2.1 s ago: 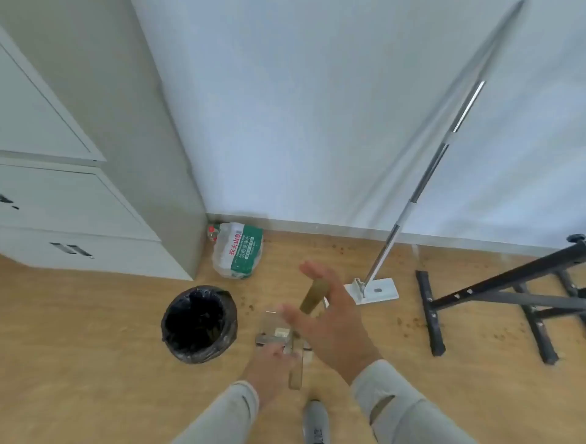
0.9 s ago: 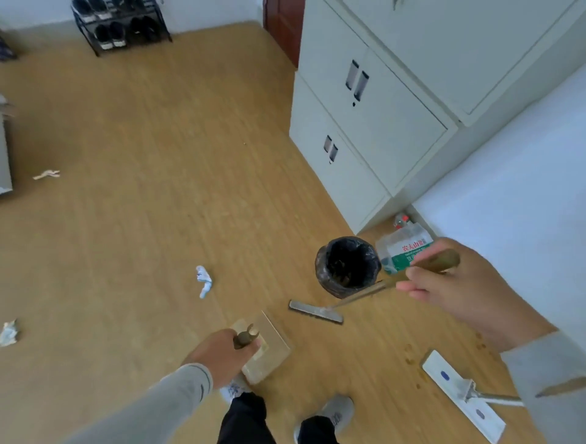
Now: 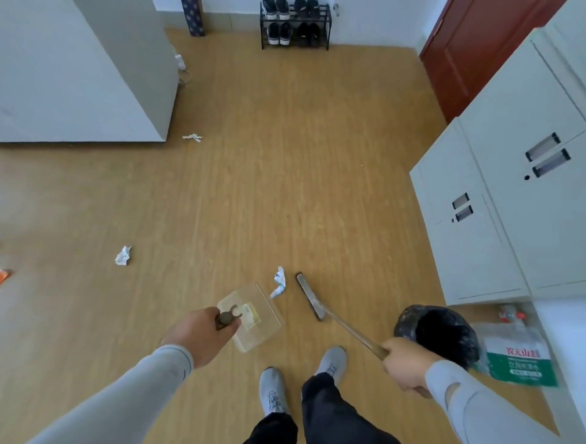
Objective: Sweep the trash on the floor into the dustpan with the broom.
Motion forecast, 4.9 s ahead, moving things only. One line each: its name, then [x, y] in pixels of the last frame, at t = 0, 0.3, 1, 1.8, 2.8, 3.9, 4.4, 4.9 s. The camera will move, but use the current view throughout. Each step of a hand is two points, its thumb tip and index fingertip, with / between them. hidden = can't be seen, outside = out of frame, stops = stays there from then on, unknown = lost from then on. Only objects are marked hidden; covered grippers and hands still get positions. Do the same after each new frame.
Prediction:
long-handled broom: [348, 328] [322, 283] [350, 231] [436, 116] [406, 82] outside outside outside
clear long-handled dustpan: [249, 317] [244, 314] [265, 261] [368, 91] [366, 76] outside outside outside
twisted white tissue: [279, 282] [279, 282] [262, 268] [367, 99] [365, 79] [354, 0] outside outside
left hand: [237, 317]/[216, 336] [234, 306]/[216, 323] [239, 250]/[225, 267] [344, 74]/[336, 78] [362, 76]/[356, 80] outside outside outside
right hand: [398, 363]/[388, 368] [356, 324]/[350, 323] [392, 272]/[390, 263] [455, 140]/[451, 138] [436, 89]/[427, 90] [426, 7]/[424, 7] outside outside

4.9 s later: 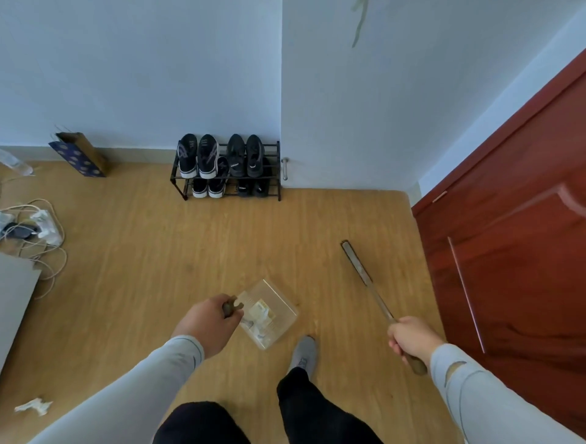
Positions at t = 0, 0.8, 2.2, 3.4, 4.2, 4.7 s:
long-handled broom: [379, 300] [362, 279] [302, 243] [270, 282] [189, 246] [142, 253]
clear long-handled dustpan: [263, 313] [310, 250] [238, 276] [213, 279] [119, 290] [55, 290]
twisted white tissue: [258, 323] hidden [237, 287] [212, 291] [120, 298] [53, 301]
left hand: [239, 309]/[236, 305] [306, 245]/[299, 248] [214, 284]/[210, 283] [195, 279]/[190, 284] [79, 302]/[79, 306] [34, 297]/[31, 305]
right hand: [398, 339]/[391, 342] [383, 321]/[382, 302] [324, 266]/[321, 252] [297, 302]/[291, 287] [206, 269]/[215, 252] [148, 276]/[160, 259]

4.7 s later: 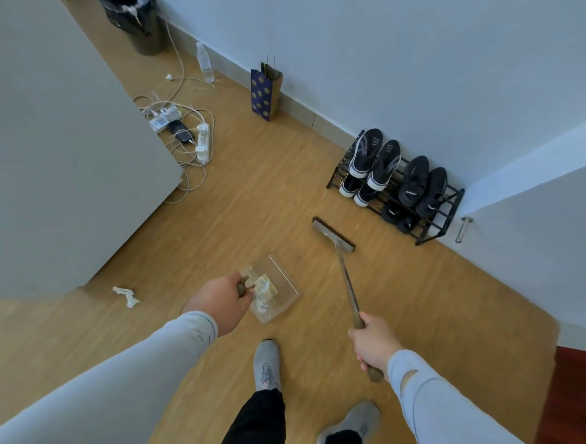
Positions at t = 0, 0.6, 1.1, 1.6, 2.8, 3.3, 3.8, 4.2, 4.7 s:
long-handled broom: [350, 288] [348, 284] [332, 319] [339, 355] outside outside outside outside outside
clear long-handled dustpan: [267, 288] [257, 279] [261, 279] [223, 334] outside outside outside outside outside
twisted white tissue: [262, 300] [252, 297] [237, 321] [218, 349] outside hidden hidden hidden hidden
thin white tissue strip: [126, 296] [126, 296] [126, 296] [126, 296] [126, 296] [36, 376] outside hidden hidden
left hand: [249, 287]/[240, 290] [246, 275]/[238, 279] [250, 268]/[243, 270] [197, 337]/[195, 332] outside outside outside outside outside
right hand: [356, 330]/[361, 306] [374, 340]/[379, 311] [391, 370]/[382, 343] [385, 426]/[374, 406] outside/[5, 408] outside outside outside outside

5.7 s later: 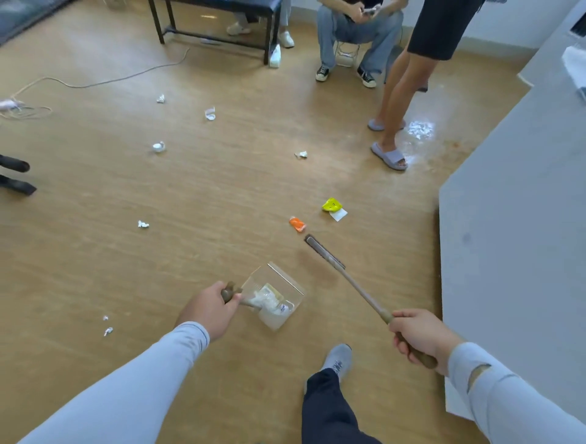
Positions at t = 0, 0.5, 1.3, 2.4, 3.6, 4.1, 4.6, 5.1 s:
long-handled broom: [361, 291] [370, 216] [314, 174] [378, 140] [325, 66] [314, 58] [313, 32] [288, 8]
clear long-handled dustpan: [271, 296] [298, 217] [275, 175] [336, 146] [290, 78] [277, 73] [276, 44] [253, 18]
crumpled white paper wad: [283, 308] [309, 227] [280, 180] [343, 152] hidden hidden hidden hidden
orange wrapper: [297, 223] [297, 223] [280, 165] [338, 147] hidden hidden hidden hidden
yellow plastic container: [331, 205] [331, 205] [331, 205] [351, 128] [294, 80] [281, 76] [280, 46] [258, 20]
flat white paper square: [339, 214] [339, 214] [339, 214] [357, 133] [299, 79] [292, 62] [285, 44] [262, 17]
small crumpled white paper: [301, 155] [301, 155] [301, 155] [301, 155] [301, 155] [291, 114] [272, 44] [249, 17]
left hand: [238, 293]/[231, 294] [269, 212]/[263, 215] [266, 169]/[261, 173] [325, 143]/[319, 147] [284, 79]/[283, 83] [275, 71]/[273, 77] [264, 43]/[261, 49] [240, 18]/[239, 23]
right hand: [394, 329]/[385, 320] [392, 235]/[387, 237] [336, 178]/[333, 184] [395, 150]/[389, 157] [338, 72]/[334, 71] [337, 51]/[335, 55] [328, 30]/[328, 34] [304, 8]/[306, 10]

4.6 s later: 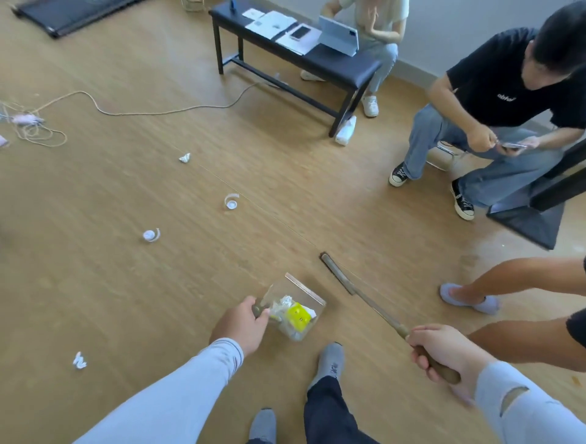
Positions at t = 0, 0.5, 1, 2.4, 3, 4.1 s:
long-handled broom: [377, 309] [348, 223] [273, 159] [197, 43] [156, 65] [127, 54]
clear long-handled dustpan: [291, 307] [268, 230] [204, 178] [172, 77] [126, 83] [89, 71]
yellow plastic container: [299, 317] [275, 244] [218, 196] [185, 92] [147, 100] [106, 81]
flat white paper square: [310, 313] [286, 235] [222, 184] [187, 79] [146, 89] [102, 68]
small crumpled white paper: [285, 302] [262, 228] [197, 178] hidden hidden hidden
left hand: [266, 307]/[259, 306] [237, 235]/[233, 246] [187, 184]/[184, 193] [157, 86]/[157, 93] [133, 81]/[132, 87] [91, 80]/[91, 81]
right hand: [411, 344]/[409, 340] [378, 239]/[382, 247] [302, 168]/[304, 177] [220, 44]/[217, 48] [177, 62]/[175, 68] [148, 42]/[150, 46]

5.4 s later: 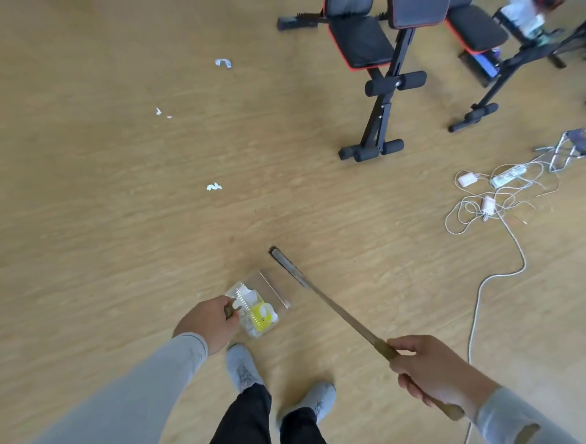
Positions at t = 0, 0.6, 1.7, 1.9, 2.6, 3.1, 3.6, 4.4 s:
long-handled broom: [344, 315] [276, 221] [190, 113] [185, 85] [110, 1] [85, 2] outside outside
clear long-handled dustpan: [256, 304] [163, 251] [129, 133] [118, 116] [35, 17] [28, 10] [24, 7] outside
yellow plastic container: [262, 316] [176, 262] [139, 137] [128, 121] [43, 22] [30, 15] [29, 12] outside
white bottle cap with tear strip: [266, 310] [234, 255] [197, 221] [195, 216] [153, 148] [149, 148] [147, 146] [188, 93]
small twisted white paper: [214, 187] [214, 187] [140, 111] hidden hidden hidden hidden hidden
left hand: [236, 308]/[234, 307] [125, 263]/[126, 272] [100, 133]/[100, 142] [88, 116]/[89, 126] [16, 16]/[20, 26] [15, 3]/[14, 10] outside/[11, 11] outside
right hand: [398, 370]/[383, 349] [314, 248]/[310, 254] [224, 113]/[223, 119] [223, 89]/[221, 90] [127, 11]/[128, 20] [98, 8]/[103, 21] outside outside

